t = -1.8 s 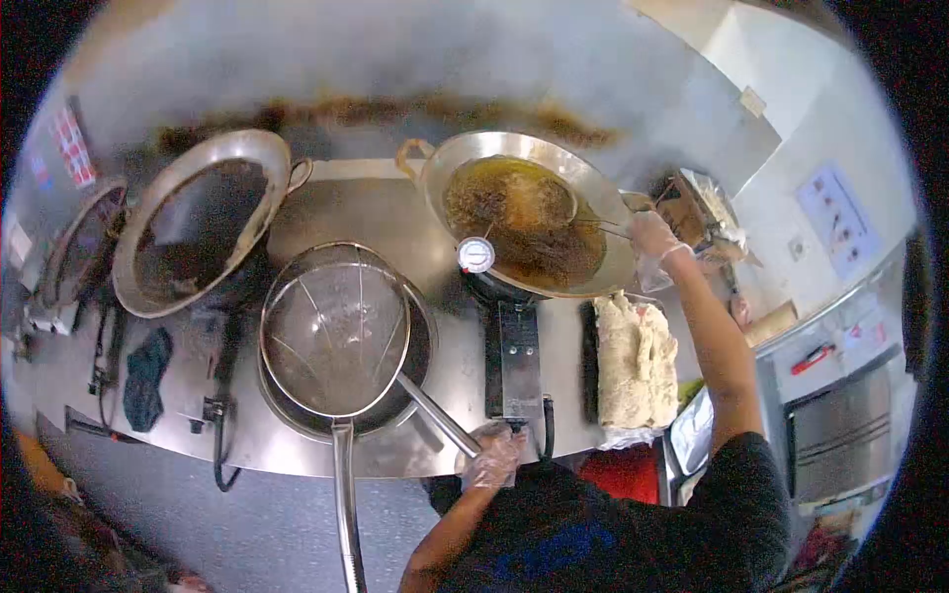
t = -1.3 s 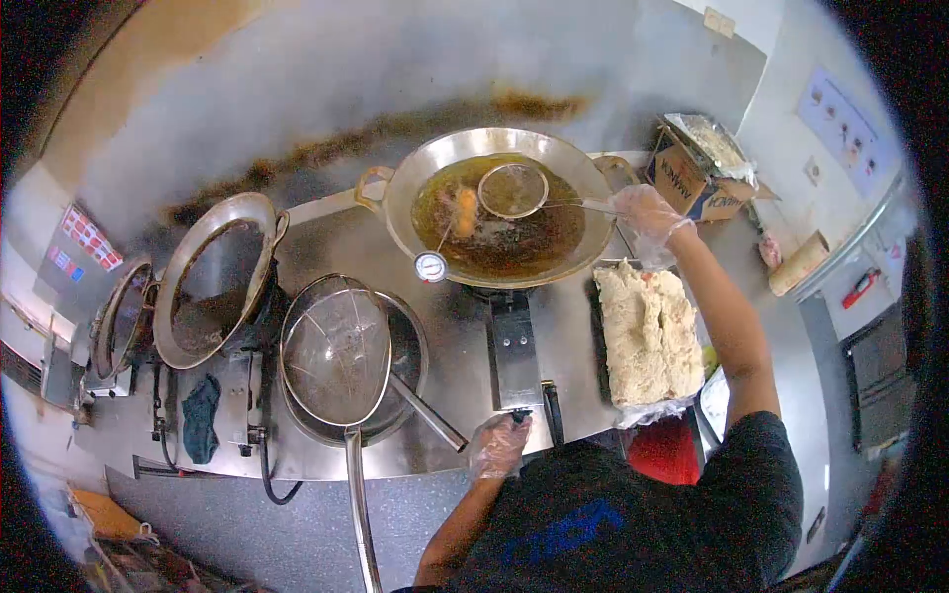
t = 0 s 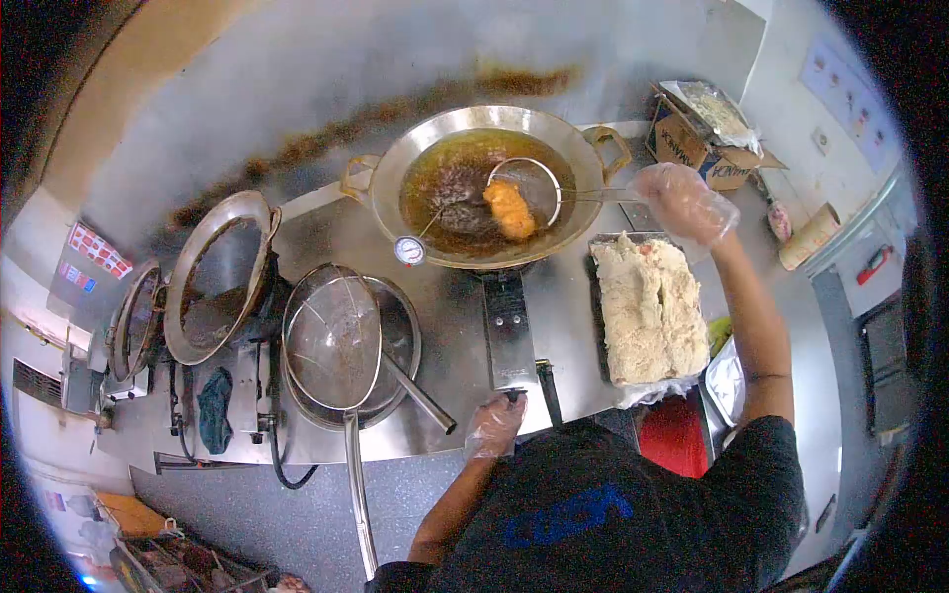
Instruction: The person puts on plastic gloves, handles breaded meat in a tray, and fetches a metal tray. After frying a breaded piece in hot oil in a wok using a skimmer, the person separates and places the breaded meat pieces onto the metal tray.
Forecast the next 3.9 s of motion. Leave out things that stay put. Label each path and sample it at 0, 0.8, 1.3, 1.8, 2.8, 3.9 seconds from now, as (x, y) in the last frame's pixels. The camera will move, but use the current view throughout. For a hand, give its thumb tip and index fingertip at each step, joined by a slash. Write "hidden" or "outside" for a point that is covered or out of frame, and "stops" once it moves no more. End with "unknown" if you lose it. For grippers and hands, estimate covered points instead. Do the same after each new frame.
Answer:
small wire skimmer: (528, 194) (500, 210) (513, 210) (556, 164) (545, 172) (525, 195)
golden fried breaded piece: (509, 209) (487, 233) stops
left hand: (523, 406)/(507, 406) (522, 399)/(507, 410) (522, 397)/(507, 409) (531, 412)/(526, 401) (496, 405)/(513, 414) (637, 379)/(626, 372)
right hand: (645, 189)/(647, 184) (638, 258)/(613, 223) (676, 249)/(649, 217) (674, 201)/(669, 185) (633, 193)/(628, 186) (673, 302)/(685, 308)

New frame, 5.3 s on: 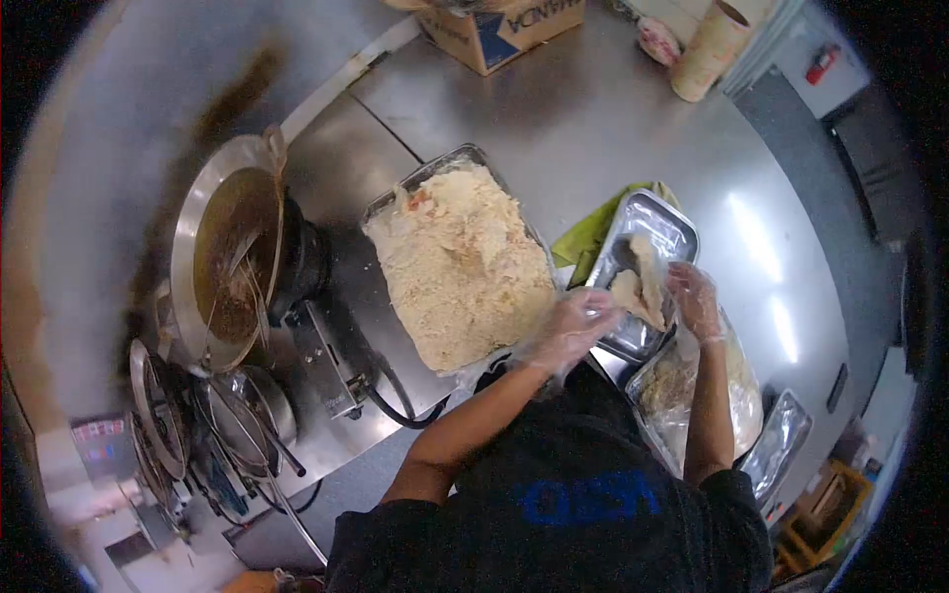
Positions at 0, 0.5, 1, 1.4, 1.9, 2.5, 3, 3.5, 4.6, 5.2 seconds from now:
long narrow breaded meat piece: (648, 273) (658, 255) (658, 255) (658, 255) (658, 255) (658, 255) (656, 246) (653, 249) (654, 253) (667, 231)
breaded meat strip with pink tip: hidden (469, 226) (492, 218) (580, 222) (616, 248) (618, 241) (616, 242) (647, 227) stops
curved breaded meat strip: (397, 211) (397, 211) (397, 211) (397, 211) (449, 189) (440, 194) (406, 181) (425, 221) (487, 265) (551, 258)
left hand: (614, 311)/(603, 299) (424, 289)/(414, 284) (438, 276)/(428, 268) (441, 247)/(425, 224) (469, 214)/(457, 171) (442, 201)/(444, 179) (414, 181)/(405, 155) (447, 216)/(428, 193) (510, 267)/(487, 242) (572, 261)/(557, 234)
right hand: (670, 281)/(673, 266) (474, 244)/(494, 216) (514, 228)/(510, 212) (608, 229)/(602, 221) (630, 275)/(621, 250) (647, 273)/(641, 240) (620, 275)/(633, 241) (643, 280)/(652, 245) (652, 249)/(666, 226) (655, 243)/(681, 227)

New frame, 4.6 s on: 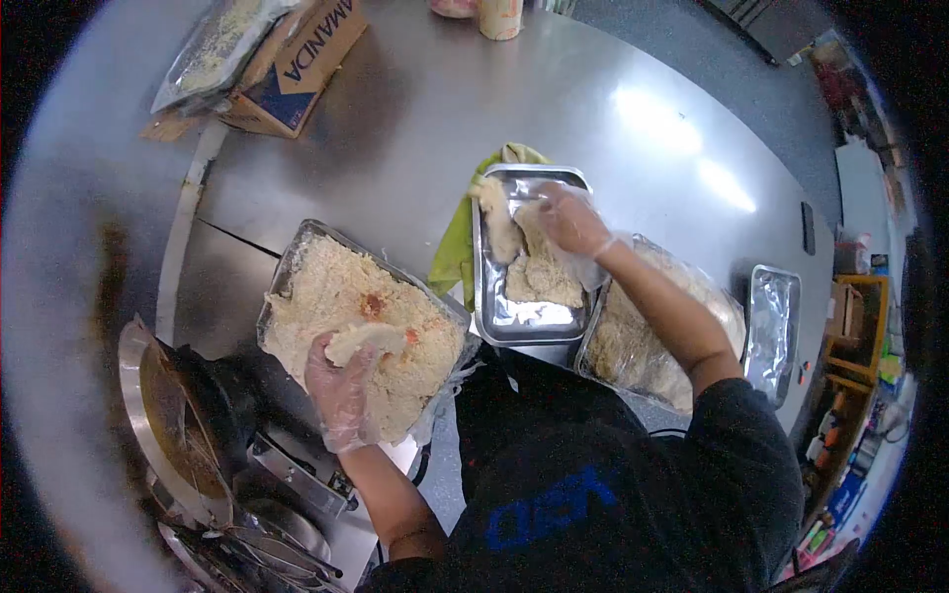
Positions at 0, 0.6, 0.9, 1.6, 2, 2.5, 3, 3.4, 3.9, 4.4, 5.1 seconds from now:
long narrow breaded meat piece: (534, 225) (534, 195) stops
curved breaded meat strip: (363, 341) (413, 307) (544, 243) (503, 198) stops
left hand: (371, 346)/(340, 331) (422, 313)/(393, 292) (562, 258)/(553, 233) (345, 323)/(321, 308) (338, 323)/(329, 311) (332, 326)/(327, 318) (292, 355)/(288, 352) (295, 356)/(293, 353) (285, 355)/(284, 355) (251, 336)/(244, 340) (270, 326)/(269, 326)
right hand: (527, 223)/(532, 189) (529, 214)/(552, 179) (581, 215)/(578, 220) (460, 264)/(448, 235) (358, 310)/(328, 280) (357, 310)/(336, 285) (265, 319)/(282, 307) (305, 301)/(305, 300) (272, 334)/(276, 319) (249, 348)/(262, 319) (273, 331)/(280, 304)

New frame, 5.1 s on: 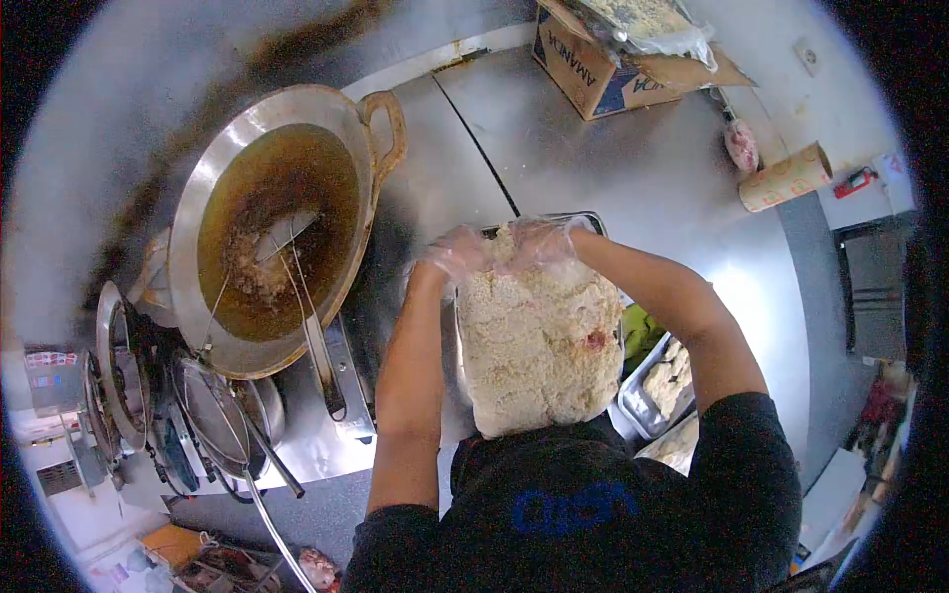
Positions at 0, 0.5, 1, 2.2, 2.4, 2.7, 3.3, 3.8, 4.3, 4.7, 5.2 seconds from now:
small rounded breaded meat piece: hidden (493, 240) (539, 258) (497, 265) (487, 249) (484, 248) (493, 269) (658, 399) (650, 379) stops
left hand: (488, 263)/(475, 255) (489, 248)/(480, 236) (557, 291)/(564, 249) (533, 292)/(516, 271) (519, 283)/(504, 270) (517, 279)/(495, 273) (522, 310)/(510, 277) (683, 406)/(676, 390) (553, 324)/(553, 283) (541, 332)/(532, 290) (542, 328)/(513, 302)
right hand: (505, 279)/(508, 251) (504, 270)/(488, 234) (580, 297)/(580, 276) (591, 339)/(594, 297) (574, 328)/(581, 287) (570, 332)/(578, 286) (621, 347)/(634, 307) (693, 426)/(702, 407) (673, 419)/(692, 399) (673, 406)/(690, 388) (587, 339)/(597, 294)

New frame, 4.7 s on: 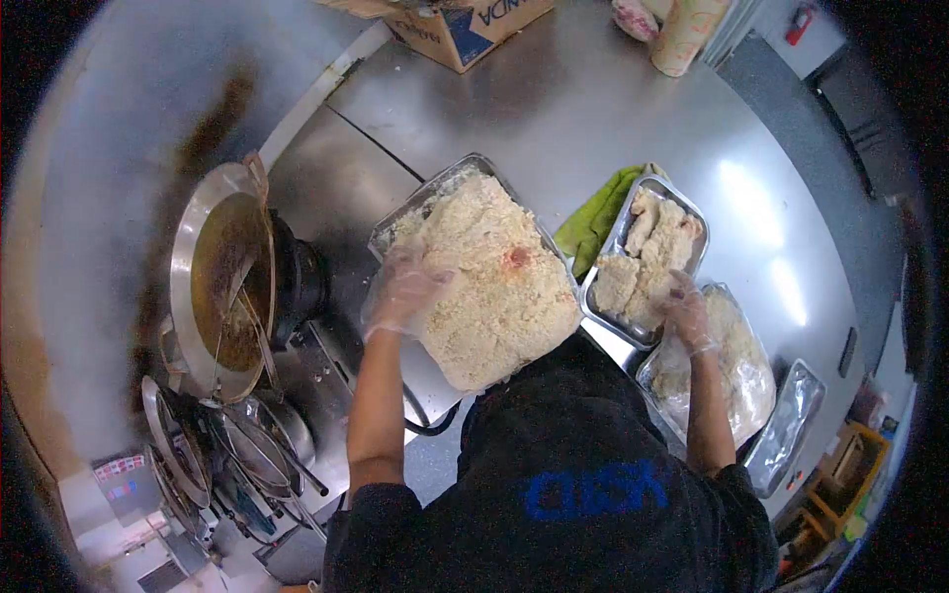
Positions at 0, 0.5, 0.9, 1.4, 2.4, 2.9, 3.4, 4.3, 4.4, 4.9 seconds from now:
large breaded meat slab: (474, 219) (474, 219) (473, 217) (460, 227) (467, 217) (468, 214) (465, 211) (441, 207) (450, 208) (459, 247)
left hand: (448, 272)/(427, 241) (451, 269)/(422, 259) (477, 263)/(454, 227) (424, 228)/(420, 225) (449, 226)/(442, 206) (453, 226)/(446, 203) (451, 225)/(434, 188) (409, 212)/(396, 200) (419, 229)/(398, 211) (433, 278)/(436, 253)
right hand: (657, 300)/(673, 274) (491, 260)/(476, 216) (487, 263)/(482, 229) (454, 216)/(462, 188) (489, 212)/(483, 190) (481, 213)/(479, 193) (475, 216)/(471, 187) (442, 197)/(442, 187) (450, 225)/(455, 205) (461, 255)/(466, 223)

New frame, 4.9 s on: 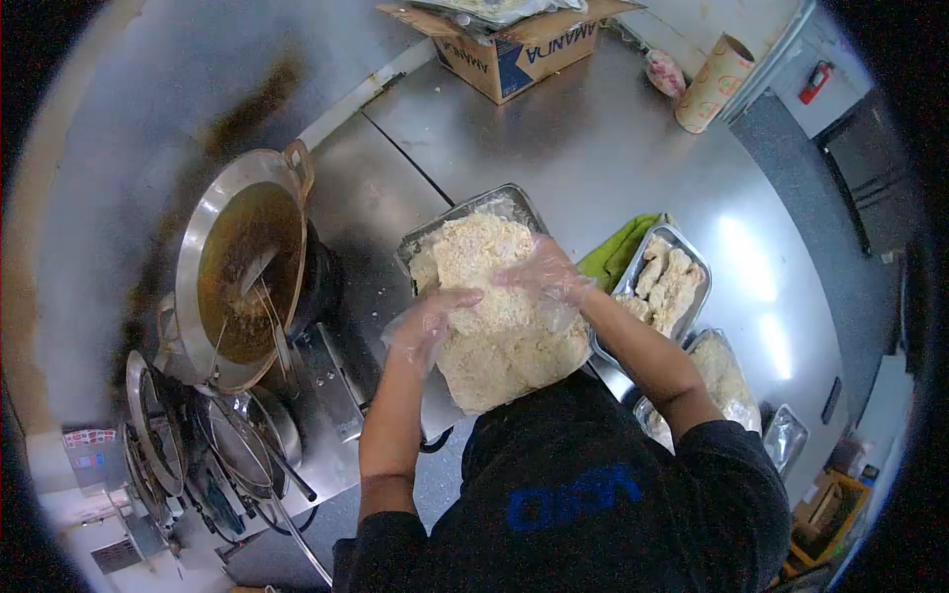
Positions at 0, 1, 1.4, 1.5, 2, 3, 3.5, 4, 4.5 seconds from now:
large breaded meat slab: (486, 271) (486, 284) (487, 284) (487, 282) (486, 285) (506, 287) (498, 287) (506, 288) (491, 282)
left hand: (474, 295)/(473, 272) (495, 324)/(470, 298) (490, 324)/(470, 300) (491, 330)/(478, 306) (466, 314)/(468, 287) (469, 249)/(490, 246) (455, 236)/(490, 246) (464, 237)/(500, 240) (442, 242)/(489, 234)
right hand: (496, 278)/(502, 249) (496, 297)/(499, 263) (495, 293)/(503, 265) (497, 293)/(507, 264) (499, 294)/(499, 260) (528, 287)/(519, 263) (516, 285)/(506, 254) (515, 279)/(503, 253) (507, 278)/(524, 248)

